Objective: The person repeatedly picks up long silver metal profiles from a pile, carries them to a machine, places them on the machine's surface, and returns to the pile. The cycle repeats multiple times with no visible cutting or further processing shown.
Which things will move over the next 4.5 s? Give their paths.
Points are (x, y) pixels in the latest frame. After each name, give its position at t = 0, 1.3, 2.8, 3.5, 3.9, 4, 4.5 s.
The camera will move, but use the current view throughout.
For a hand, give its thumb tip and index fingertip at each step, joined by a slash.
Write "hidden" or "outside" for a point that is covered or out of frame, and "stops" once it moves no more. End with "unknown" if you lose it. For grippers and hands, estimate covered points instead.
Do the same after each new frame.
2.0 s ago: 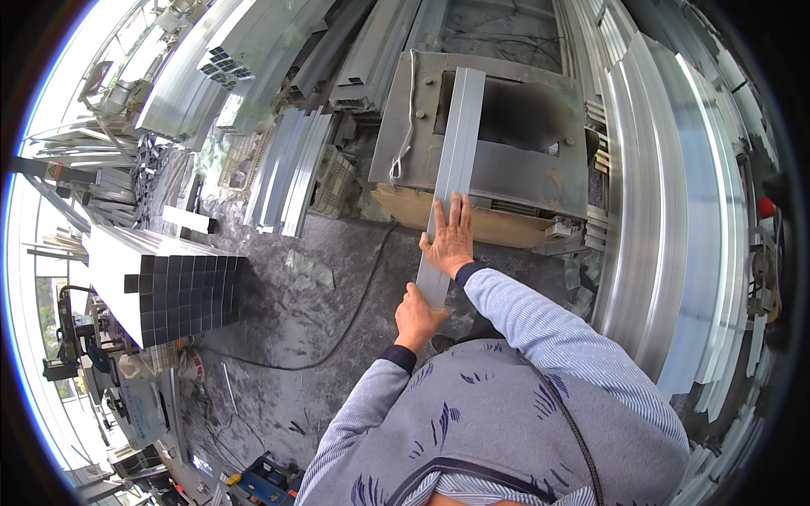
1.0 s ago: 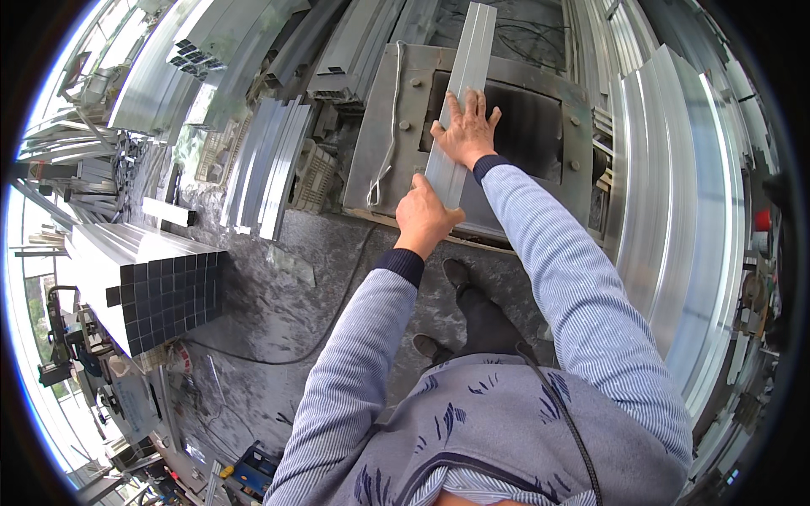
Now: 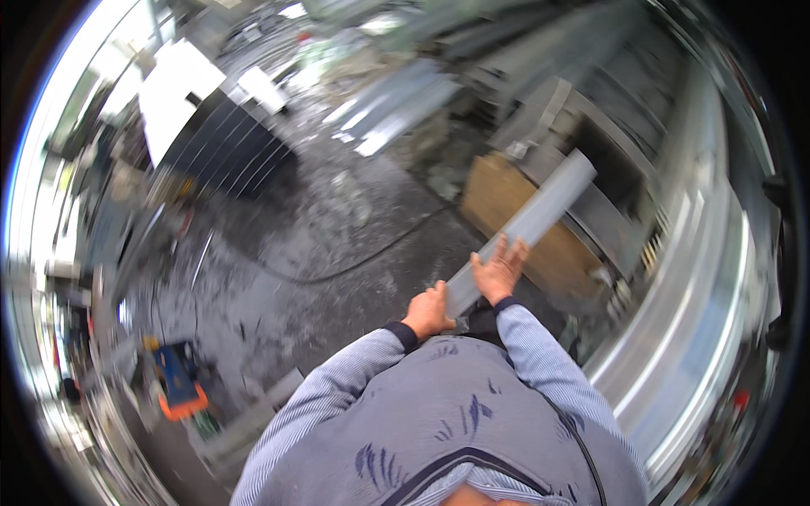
long silver aluminium profile: (521, 231) (512, 250) (527, 224) (593, 148) (579, 162) (572, 169) (533, 217)
left hand: (451, 324)/(439, 291) (443, 312)/(444, 311) (461, 323)/(458, 316) (575, 195)/(562, 194) (548, 229)/(540, 225) (537, 242)/(531, 236) (482, 299)/(480, 287)
right hand: (474, 258)/(506, 234) (477, 276)/(479, 272) (484, 252)/(517, 227) (581, 142)/(597, 130) (563, 163)/(581, 147) (555, 173)/(574, 155) (511, 225)/(536, 205)

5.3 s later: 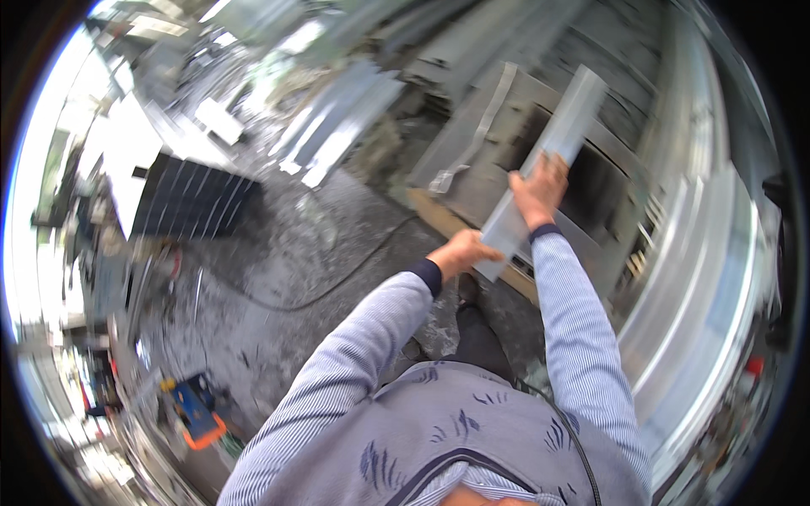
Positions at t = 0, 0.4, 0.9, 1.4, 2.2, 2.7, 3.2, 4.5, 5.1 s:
long silver aluminium profile: (543, 171) (530, 173) (471, 245) (464, 242) (542, 148) (485, 223) (462, 238) (474, 245) (426, 290)
left hand: (500, 258)/(494, 254) (483, 263)/(478, 257) (412, 342)/(411, 330) (396, 353)/(399, 339) (493, 245)/(470, 215) (422, 335)/(402, 311) (402, 349)/(384, 330) (404, 348)/(387, 321) (353, 373)/(338, 345)
right hand: (518, 174)/(544, 152) (501, 181)/(531, 157) (432, 270)/(464, 240) (420, 278)/(459, 244) (509, 155)/(538, 131) (439, 257)/(470, 231) (408, 285)/(440, 256) (417, 279)/(452, 253) (438, 297)/(413, 268)

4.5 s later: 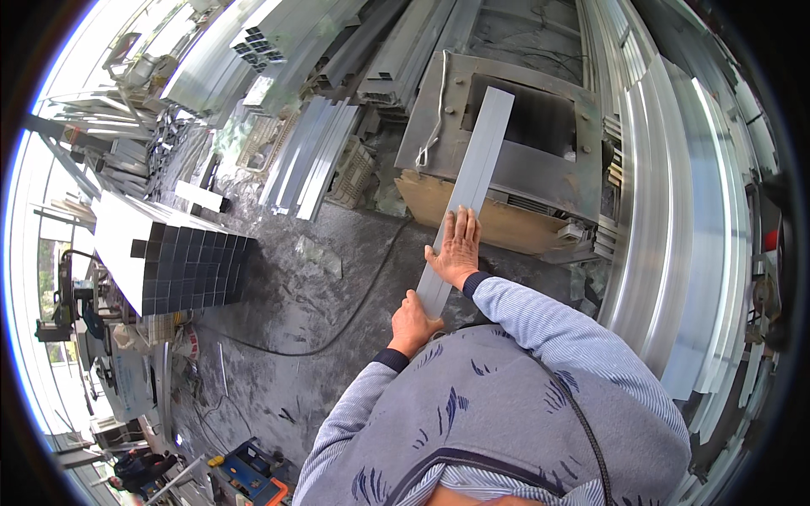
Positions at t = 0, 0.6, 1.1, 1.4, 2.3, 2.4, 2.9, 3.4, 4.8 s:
long silver aluminium profile: (467, 200) (441, 252) (380, 193) (469, 169) (484, 160) (480, 174) (464, 207) (485, 143) (473, 186)
left hand: (440, 320)/(415, 300) (399, 363)/(376, 340) (357, 307)/(331, 293) (457, 288)/(440, 283) (475, 258)/(465, 250) (467, 274)/(458, 265) (440, 325)/(436, 313) (468, 239)/(462, 233) (456, 284)/(468, 283)
right hand: (429, 249)/(451, 213) (454, 258)/(422, 237) (411, 229)/(416, 201) (456, 173)/(462, 179) (469, 158)/(482, 135) (463, 174)/(477, 150) (439, 232)/(457, 204) (466, 145)/(479, 121) (476, 176)/(493, 156)

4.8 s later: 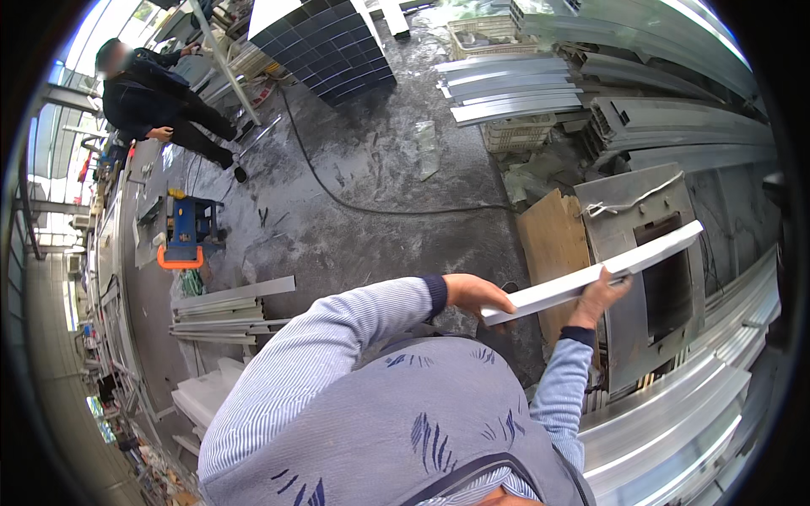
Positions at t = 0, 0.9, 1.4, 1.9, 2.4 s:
long silver aluminium profile: (597, 273) (615, 262) (559, 274) (656, 247) (626, 265)
left hand: (512, 313)/(514, 317) (513, 310)/(514, 279) (446, 319)/(443, 293) (572, 284)/(575, 251) (525, 308)/(528, 276)
right hand: (603, 268)/(625, 272) (573, 259)/(608, 255) (498, 273)/(538, 269) (625, 235)/(653, 233) (580, 257)/(614, 254)

